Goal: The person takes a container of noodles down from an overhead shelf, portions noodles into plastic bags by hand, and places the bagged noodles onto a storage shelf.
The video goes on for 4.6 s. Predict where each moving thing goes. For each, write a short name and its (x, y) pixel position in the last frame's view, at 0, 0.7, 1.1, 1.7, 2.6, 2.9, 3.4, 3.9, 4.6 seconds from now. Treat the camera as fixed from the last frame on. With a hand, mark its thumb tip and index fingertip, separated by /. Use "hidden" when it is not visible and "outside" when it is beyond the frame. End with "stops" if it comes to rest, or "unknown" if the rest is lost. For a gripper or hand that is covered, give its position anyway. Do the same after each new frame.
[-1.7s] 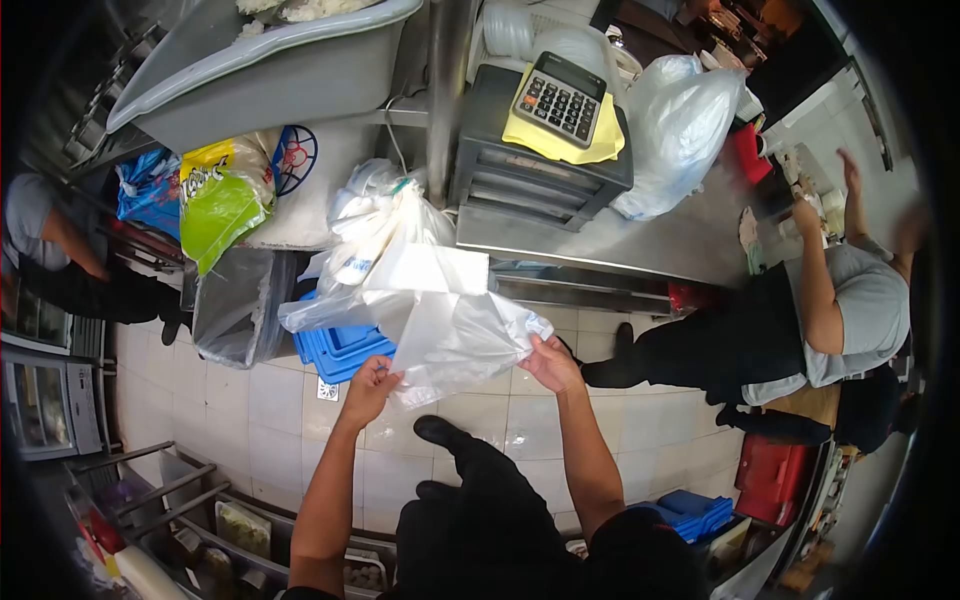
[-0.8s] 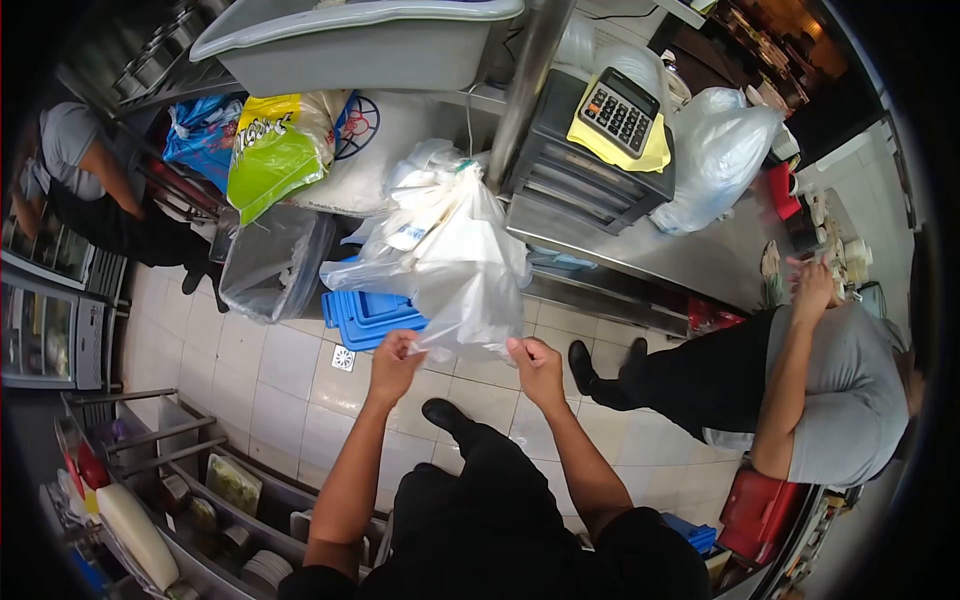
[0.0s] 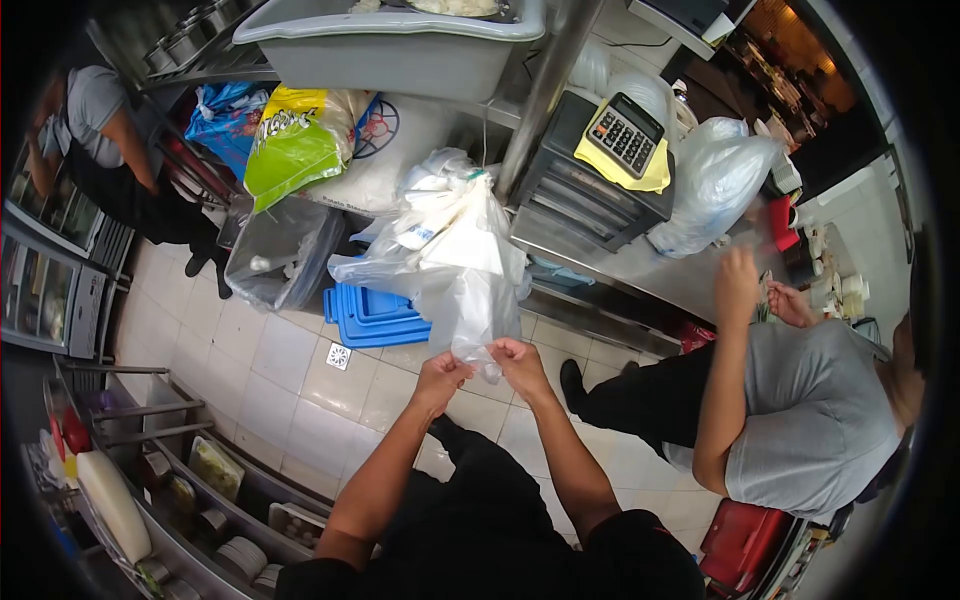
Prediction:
clear plastic bag: (475, 318) (468, 389) (398, 456) (338, 584) (325, 574) (320, 573) (332, 592) outside outside
left hand: (468, 369)/(471, 362) (429, 432)/(425, 417) (385, 458)/(380, 436) outside/(306, 597) (319, 583)/(316, 574) outside/(331, 598) outside outside outside
right hand: (490, 350)/(486, 352) (464, 450)/(467, 449) (419, 437)/(431, 432) (279, 529)/(277, 532) (317, 568)/(314, 564) (292, 543)/(292, 539) (279, 503)/(270, 492) outside/(345, 592) (312, 589)/(317, 590)

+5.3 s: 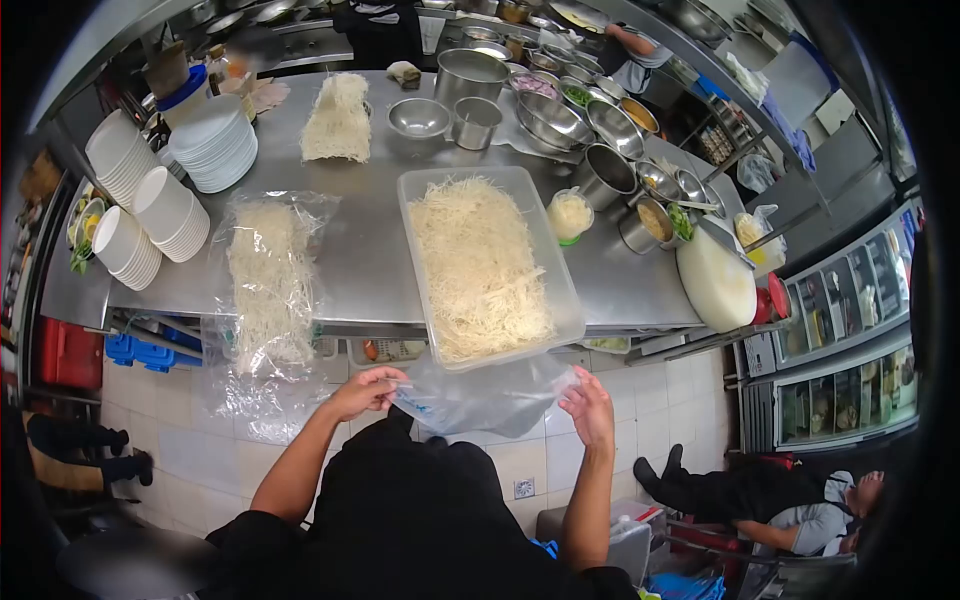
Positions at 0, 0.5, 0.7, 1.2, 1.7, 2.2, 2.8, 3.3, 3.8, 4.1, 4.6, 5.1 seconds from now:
clear plastic bag: (483, 399) (535, 395) (539, 389) (538, 386) (523, 401) (520, 385) (518, 331) (503, 353) (522, 337) (529, 327) (542, 315) (535, 315)
translucent rectangular plastic container: (487, 265) (487, 265) (487, 265) (487, 265) (487, 265) (487, 265) (480, 237) (486, 236) (497, 192) (507, 193) (520, 175) (519, 158)
pile of loose pale noodles: (478, 268) (478, 268) (478, 268) (478, 268) (478, 268) (478, 268) (472, 239) (483, 232) (495, 200) (504, 197) (517, 181) (514, 168)
left hand: (394, 393)/(402, 374) (416, 368)/(413, 364) (411, 355)/(414, 356) (431, 381)/(425, 366) (416, 385)/(402, 388) (414, 357)/(412, 356) (415, 266)/(397, 249) (401, 290)/(416, 287) (417, 290)/(416, 278) (441, 290)/(424, 273) (443, 246)/(412, 205) (420, 238)/(439, 211)
right hand: (585, 385)/(579, 369) (616, 319)/(611, 310) (607, 291)/(598, 291) (612, 289)/(599, 289) (593, 339)/(602, 334) (577, 312)/(573, 315) (582, 249)/(571, 244) (585, 259)/(570, 256) (626, 247)/(600, 234) (624, 246)/(597, 231) unknown

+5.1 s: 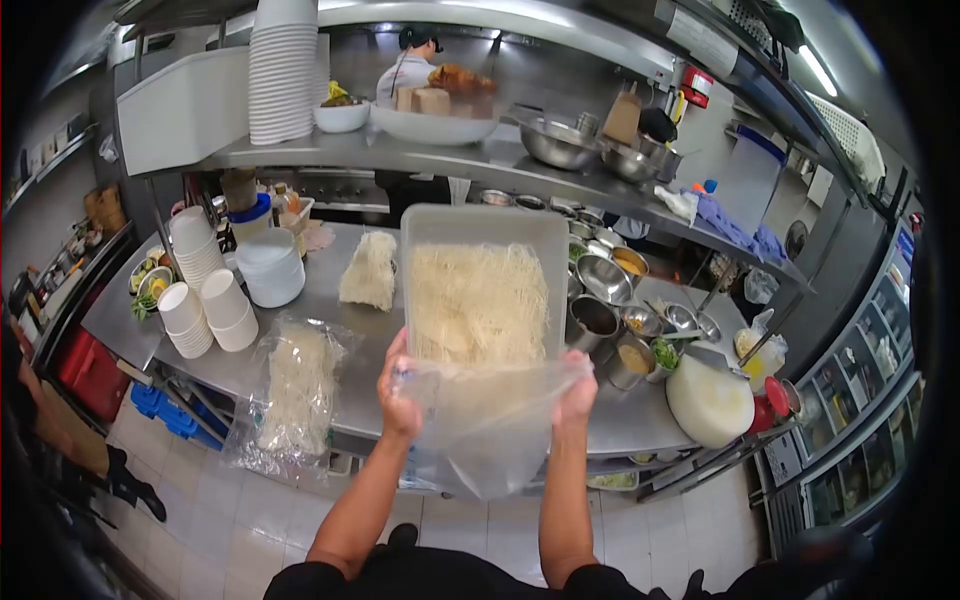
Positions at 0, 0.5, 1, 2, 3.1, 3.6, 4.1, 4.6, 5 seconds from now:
clear plastic bag: (485, 423) (483, 424) (496, 424) (500, 412) (495, 390) (512, 435) (510, 434) (487, 428) (492, 425)
translucent rectangular plastic container: (485, 312) (476, 316) (493, 318) (489, 306) (486, 295) (512, 337) (514, 337) (493, 333) (504, 328)
pile of loose pale noodles: (480, 319) (474, 324) (490, 329) (490, 325) (488, 319) (514, 366) (514, 369) (489, 364) (496, 360)
left hand: (403, 361)/(417, 345) (408, 378)/(395, 342) (430, 382)/(422, 347) (415, 370)/(402, 338) (404, 337)/(419, 313) (432, 384)/(435, 352) (460, 367)/(452, 341) (396, 370)/(410, 355) (410, 359)/(422, 340)
right hand: (588, 359)/(572, 362) (580, 357)/(566, 359) (605, 368)/(585, 359) (589, 346)/(576, 335) (582, 331)/(561, 315) (607, 372)/(587, 352) (610, 373)/(592, 357) (573, 366)/(557, 349) (582, 368)/(568, 353)

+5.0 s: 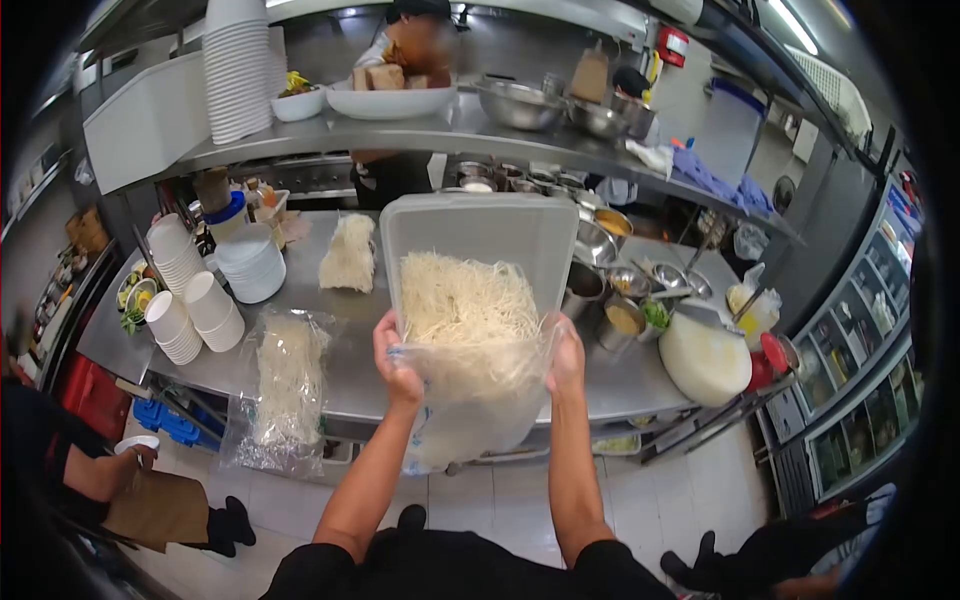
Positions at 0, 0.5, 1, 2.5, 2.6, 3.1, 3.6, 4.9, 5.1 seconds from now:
clear plastic bag: (474, 397) (495, 404) (513, 397) (477, 360) (474, 366) (478, 374) (481, 368) (480, 384) (478, 377)
translucent rectangular plastic container: (477, 297) (509, 304) (536, 294) (506, 254) (505, 265) (475, 289) (458, 265) (569, 254) (621, 266)
pile of loose pale noodles: (471, 330) (502, 344) (523, 334) (480, 343) (475, 351) (478, 374) (484, 368) (479, 388) (476, 385)
left hand: (384, 337)/(396, 317) (436, 333)/(437, 316) (469, 334)/(460, 297) (424, 289)/(412, 261) (425, 309)/(414, 281) (398, 325)/(404, 310) (395, 307)/(400, 320) (422, 305)/(407, 280) (398, 293)/(399, 282)
right hand: (563, 332)/(548, 317) (588, 331)/(576, 321) (612, 333)/(598, 315) (591, 308)/(582, 286) (587, 320)/(579, 294) (580, 316)/(571, 298) (580, 325)/(578, 315) (633, 296)/(629, 290) (674, 324)/(671, 314)

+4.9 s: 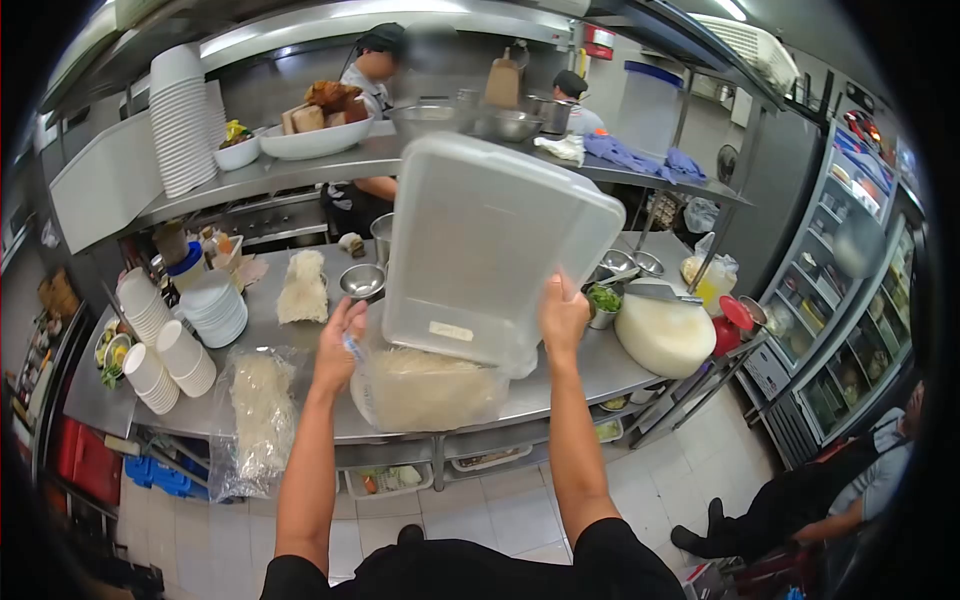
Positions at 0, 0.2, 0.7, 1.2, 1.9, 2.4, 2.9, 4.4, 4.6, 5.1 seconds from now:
clear plastic bag: (427, 385) (426, 380) (408, 379) (393, 395) (368, 424) (377, 477) (390, 497) (470, 540) (468, 539) (448, 550)
translucent rectangular plastic container: (492, 252) (544, 254) (609, 366) (564, 399) (553, 381) stops
pile of loose pale noodles: (427, 388) (425, 387) (414, 386) (396, 405) (371, 429) (380, 476) (390, 497) (467, 539) (472, 537) (447, 555)
left hand: (361, 319)/(348, 300) (340, 311)/(342, 302) (302, 312)/(323, 302) (267, 313)/(293, 299) (260, 322)/(289, 310) (290, 394)/(312, 383) (321, 477)/(321, 455) (444, 546)/(419, 536) (459, 537)/(434, 528) (469, 515)/(465, 507)
right hand: (556, 280)/(555, 275) (605, 298)/(603, 290) (655, 398)/(650, 405) (615, 411)/(610, 422) (621, 380)/(611, 398) (461, 501)/(456, 493) (476, 468)/(478, 472) (522, 505)/(522, 497) (514, 508)/(509, 504) (463, 528)/(477, 493)

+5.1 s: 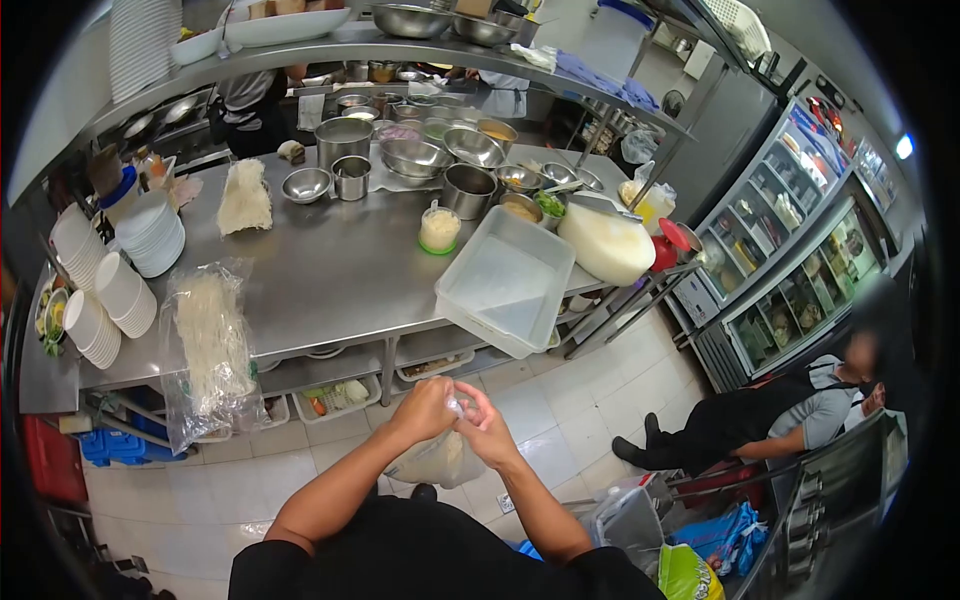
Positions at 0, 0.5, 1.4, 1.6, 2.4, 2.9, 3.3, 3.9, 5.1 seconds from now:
clear plastic bag: (437, 450) (421, 416) (452, 421) (447, 412) (408, 371) (410, 365) (366, 404) (385, 399) (334, 290)
pile of loose pale noodles: (437, 456) (421, 422) (462, 424) (459, 414) (425, 368) (421, 363) (366, 410) (388, 409) (331, 300)
left hand: (452, 408)/(447, 400) (411, 458)/(383, 387) (433, 403)/(419, 393) (436, 416)/(406, 386) (409, 391)/(371, 358) (378, 350)/(377, 321) (393, 393)/(395, 363) (388, 330)/(389, 330) (319, 268)/(322, 266)
right hand: (449, 422)/(457, 384) (437, 377)/(441, 351) (323, 425)/(326, 409) (329, 413)/(337, 389) (261, 480)/(263, 462) (292, 434)/(304, 429) (378, 387)/(392, 387) (480, 301)/(477, 288) (350, 265)/(354, 256)

